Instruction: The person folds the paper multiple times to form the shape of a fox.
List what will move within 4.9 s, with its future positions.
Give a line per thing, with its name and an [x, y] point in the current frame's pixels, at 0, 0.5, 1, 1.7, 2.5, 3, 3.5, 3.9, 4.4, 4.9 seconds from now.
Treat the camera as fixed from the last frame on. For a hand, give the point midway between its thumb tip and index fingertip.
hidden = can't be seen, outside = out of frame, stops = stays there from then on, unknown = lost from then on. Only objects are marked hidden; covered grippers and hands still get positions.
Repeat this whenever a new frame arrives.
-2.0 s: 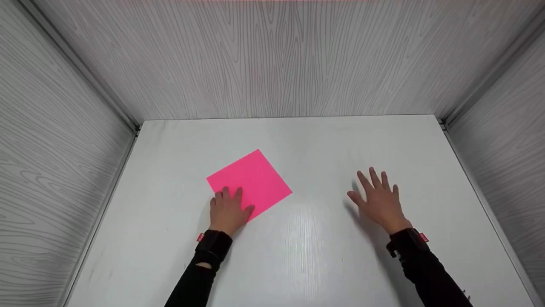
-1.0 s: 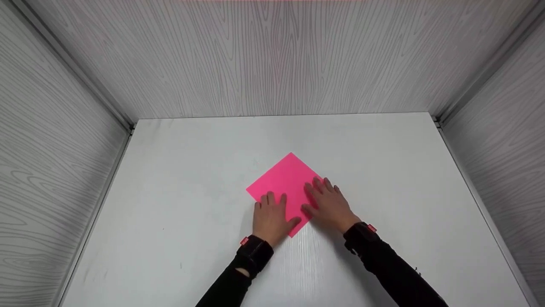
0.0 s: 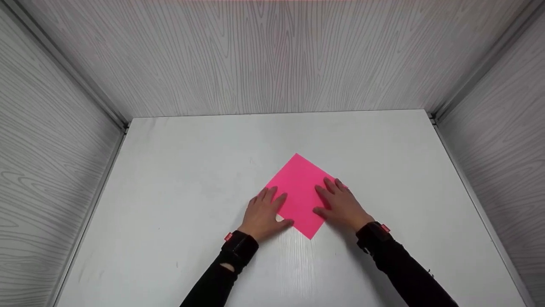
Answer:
right hand: [314, 194] [317, 196] [316, 194] [297, 160] [291, 161] [296, 161] [300, 182] [304, 198] [304, 209] [307, 214]

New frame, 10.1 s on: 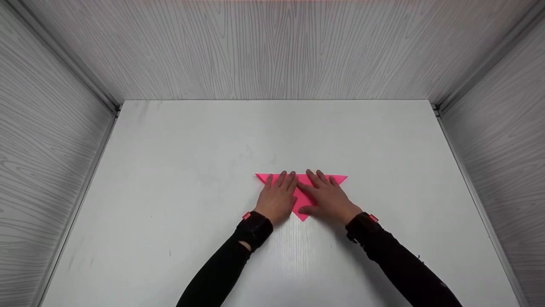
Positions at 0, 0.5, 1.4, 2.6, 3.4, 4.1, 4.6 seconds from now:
left hand: [293, 183] [290, 185] [269, 184] [282, 187] stops
right hand: [295, 191] [296, 192] [296, 191] [295, 174] [290, 171] [309, 171] [340, 174]

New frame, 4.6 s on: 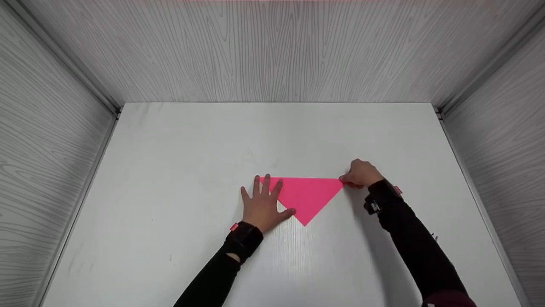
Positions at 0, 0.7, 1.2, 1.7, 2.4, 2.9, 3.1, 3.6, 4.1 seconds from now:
left hand: [283, 191] [283, 191] [283, 191] [298, 185] [299, 185] [267, 184] [262, 185] [262, 186] [287, 188]
right hand: [343, 177] [351, 176] [310, 177] stops

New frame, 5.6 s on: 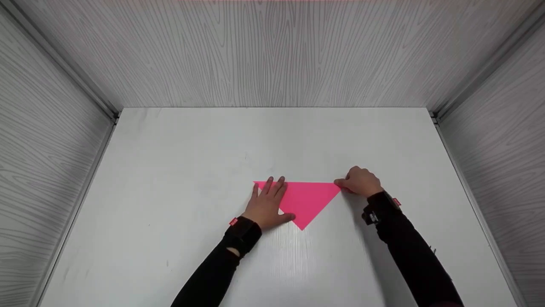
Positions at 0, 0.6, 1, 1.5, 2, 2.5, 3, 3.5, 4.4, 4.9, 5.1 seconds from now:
pink origami paper: [301, 199] [302, 198] [301, 199] [301, 198] [305, 185] [306, 180] [305, 182] [303, 189] [300, 190] [296, 191] [296, 190]
right hand: [339, 183] [338, 179] [314, 180] [314, 179] [321, 169] [322, 169] [308, 172] [300, 175] [312, 176] [322, 176] [328, 175]

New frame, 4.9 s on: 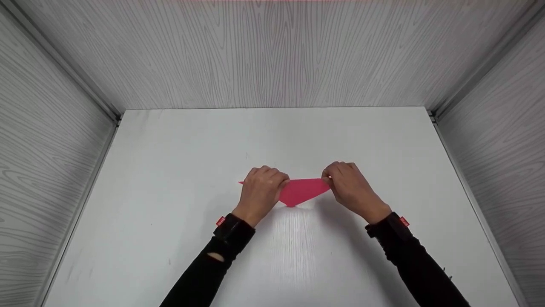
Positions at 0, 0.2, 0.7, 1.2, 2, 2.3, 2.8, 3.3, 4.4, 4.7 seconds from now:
pink origami paper: [296, 189] [296, 189] [287, 180] [299, 184] [303, 183] [302, 184] [307, 181] [309, 181] [306, 185] [303, 186]
left hand: [286, 177] [284, 176] [276, 170] [289, 172] [292, 171] [289, 171] [275, 169] [268, 166] [281, 170] [276, 172]
right hand: [321, 174] [327, 173] [353, 164] [306, 170] [309, 170] [310, 170] [316, 169] [321, 169] stops

